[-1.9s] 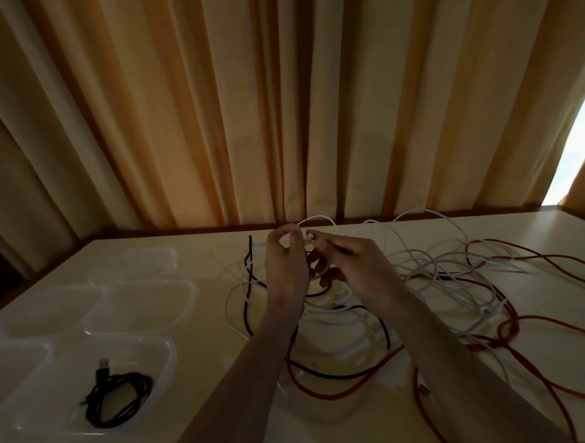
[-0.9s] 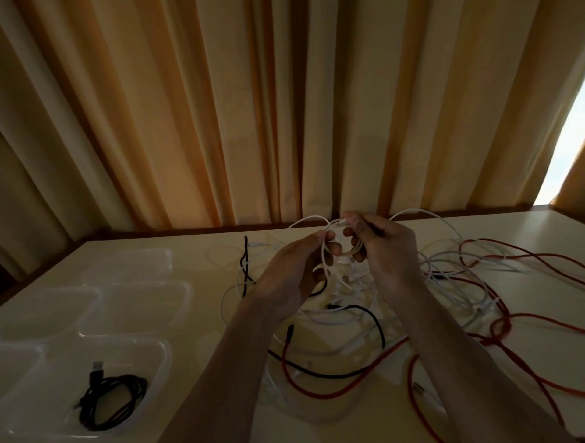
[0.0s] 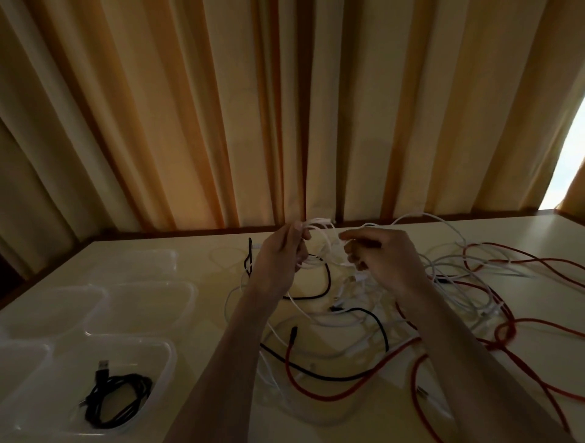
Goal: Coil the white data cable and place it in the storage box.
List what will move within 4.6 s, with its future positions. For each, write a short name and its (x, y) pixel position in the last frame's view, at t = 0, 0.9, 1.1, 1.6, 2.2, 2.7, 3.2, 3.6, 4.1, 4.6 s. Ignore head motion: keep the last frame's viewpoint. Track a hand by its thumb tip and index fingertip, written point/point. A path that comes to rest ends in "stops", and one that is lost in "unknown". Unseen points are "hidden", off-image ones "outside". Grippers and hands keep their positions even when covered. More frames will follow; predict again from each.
white data cable: (315, 239) (335, 247) (338, 250) (297, 221) (305, 229) (334, 241) (337, 249) (343, 247) (316, 222) (289, 222)
left hand: (294, 223)/(308, 241) (325, 246)/(327, 218) (319, 246)/(331, 236) (283, 218)/(294, 222) (290, 222)/(300, 224) (321, 243)/(330, 233) (333, 245)/(325, 218) (335, 239)/(340, 237) (300, 219)/(316, 226) (273, 217)/(288, 228)
right hand: (352, 240)/(340, 234) (341, 239)/(331, 226) (342, 239)/(329, 226) (316, 279)/(304, 250) (341, 228)/(338, 220) (333, 231)/(329, 208) (348, 233)/(332, 221) (351, 230)/(334, 215) (331, 227)/(336, 211) (323, 252)/(323, 245)

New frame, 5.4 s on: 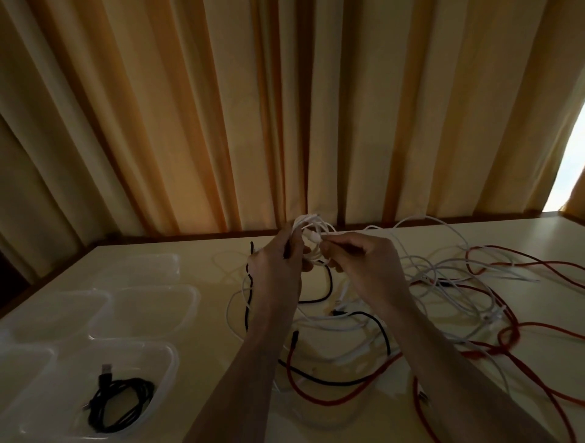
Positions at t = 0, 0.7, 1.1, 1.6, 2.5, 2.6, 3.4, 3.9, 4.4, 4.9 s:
white data cable: (313, 235) (332, 241) (333, 241) (333, 240) (334, 251) (336, 254) (342, 254) (320, 254) (329, 257) (337, 262)
left hand: (298, 230)/(303, 220) (318, 236)/(329, 243) (317, 234)/(332, 238) (327, 244)/(326, 228) (320, 248)/(328, 237) (323, 250)/(330, 238) (321, 255)/(337, 235) (297, 248)/(305, 217) (308, 251)/(326, 223) (328, 241)/(338, 241)
right hand: (325, 245)/(323, 237) (340, 237)/(347, 218) (341, 237)/(349, 214) (346, 235)/(355, 223) (341, 234)/(342, 223) (343, 231)/(340, 222) (359, 226)/(356, 220) (338, 241)/(328, 248) (336, 248)/(320, 254) (342, 241)/(325, 248)

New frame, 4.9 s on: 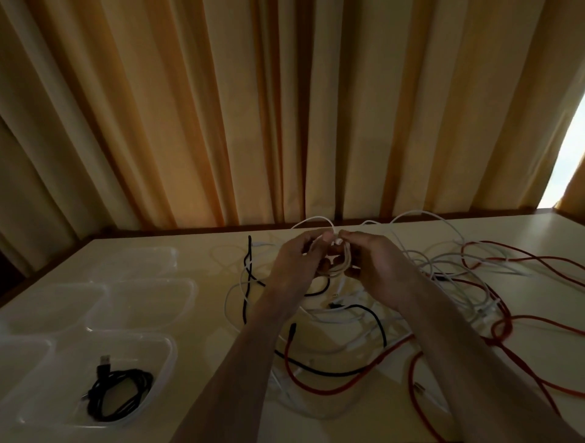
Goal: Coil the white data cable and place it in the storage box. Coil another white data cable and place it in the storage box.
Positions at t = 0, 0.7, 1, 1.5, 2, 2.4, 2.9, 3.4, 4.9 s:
white data cable: (335, 255) (317, 246) (318, 249) (155, 328) (76, 388) (102, 388) (98, 385) (94, 381) (94, 381)
left hand: (326, 234)/(336, 234) (307, 226)/(316, 232) (301, 231)/(308, 237) (130, 307)/(129, 310) (58, 371)/(63, 343) (72, 375)/(81, 371) (104, 347)/(104, 320) (315, 315)/(324, 297) (322, 230)/(316, 208)
right hand: (340, 235)/(323, 242) (327, 245)/(325, 239) (328, 247)/(331, 225) (169, 316)/(178, 269) (100, 368)/(107, 340) (127, 366)/(117, 362) (147, 338)/(132, 335) (351, 311)/(340, 300) (353, 192)/(345, 197)

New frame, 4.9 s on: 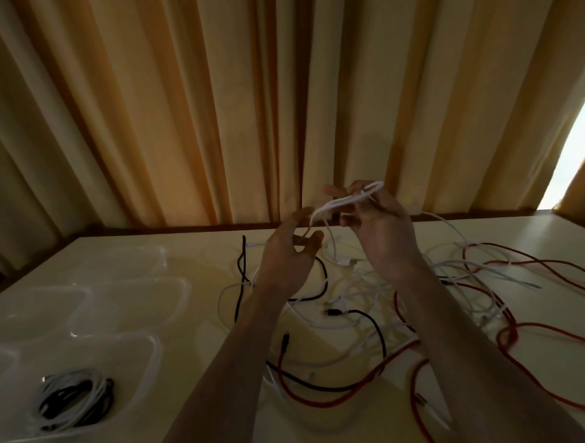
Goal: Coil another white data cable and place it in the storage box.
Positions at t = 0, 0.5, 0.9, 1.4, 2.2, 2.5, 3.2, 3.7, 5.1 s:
white data cable: (340, 203) (266, 212) (339, 203) (354, 207) (319, 230) (358, 238) (350, 244) (335, 229) (299, 218)
left hand: (320, 232)/(314, 208) (280, 212)/(294, 211) (307, 223)/(307, 220) (308, 257)/(310, 257) (303, 218)/(302, 212) (288, 244)/(299, 224) (288, 219)/(304, 208) (331, 244)/(335, 247) (292, 206)/(302, 208)
right hand: (354, 192)/(346, 197) (304, 264)/(305, 265) (362, 187)/(346, 189) (340, 197)/(329, 195) (317, 235)/(308, 232) (347, 202)/(341, 200) (365, 214)/(354, 198) (351, 212)/(343, 206) (309, 227)/(304, 228)

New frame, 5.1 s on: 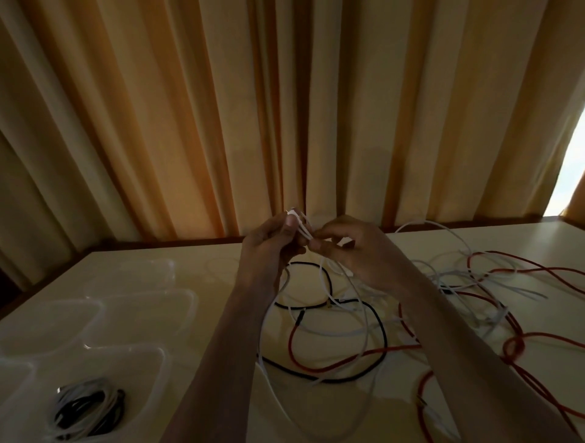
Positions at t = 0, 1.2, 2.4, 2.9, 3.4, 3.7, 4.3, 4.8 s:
white data cable: (302, 230) (339, 231) (309, 244) (332, 223) (301, 226) (305, 248) (332, 229) (316, 231)
left hand: (295, 219)/(305, 220) (327, 231)/(322, 220) (287, 219)/(307, 219) (318, 224)/(331, 241) (282, 213)/(306, 230) (288, 217)/(296, 245) (315, 223)/(318, 239) (295, 223)/(320, 226)
right hand: (311, 239)/(306, 240) (357, 219)/(347, 231) (322, 240)/(311, 223) (350, 226)/(344, 217) (307, 245)/(304, 255) (310, 243)/(308, 217) (345, 227)/(337, 217) (327, 224)/(321, 227)

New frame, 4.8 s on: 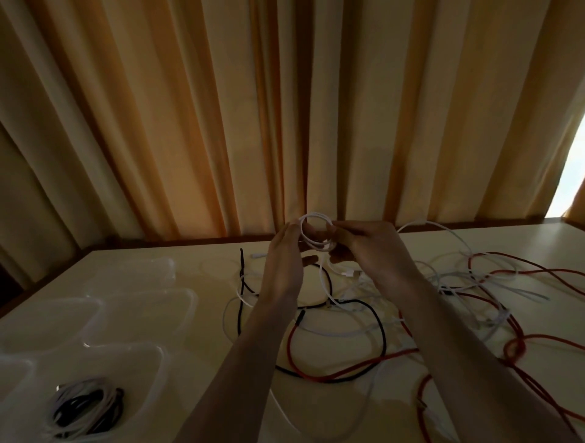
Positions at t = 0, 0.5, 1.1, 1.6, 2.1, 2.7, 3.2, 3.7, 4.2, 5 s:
white data cable: (316, 231) (310, 241) (336, 241) (317, 234) (346, 212) (314, 211) (312, 224) (327, 242) (323, 238) (299, 206)
left hand: (295, 223)/(320, 226) (290, 219)/(300, 247) (329, 235)/(336, 238) (299, 222)/(321, 237) (312, 228)/(312, 239) (293, 216)/(326, 220) (297, 218)/(324, 233) (315, 225)/(332, 235) (309, 231)/(328, 243) (275, 203)/(284, 214)
right hand: (327, 224)/(321, 227) (316, 240)/(305, 225) (354, 234)/(335, 229) (327, 234)/(325, 233) (355, 216)/(353, 221) (315, 230)/(306, 230) (318, 246)/(319, 207) (350, 240)/(326, 215) (340, 229)/(327, 207) (295, 261)/(293, 262)

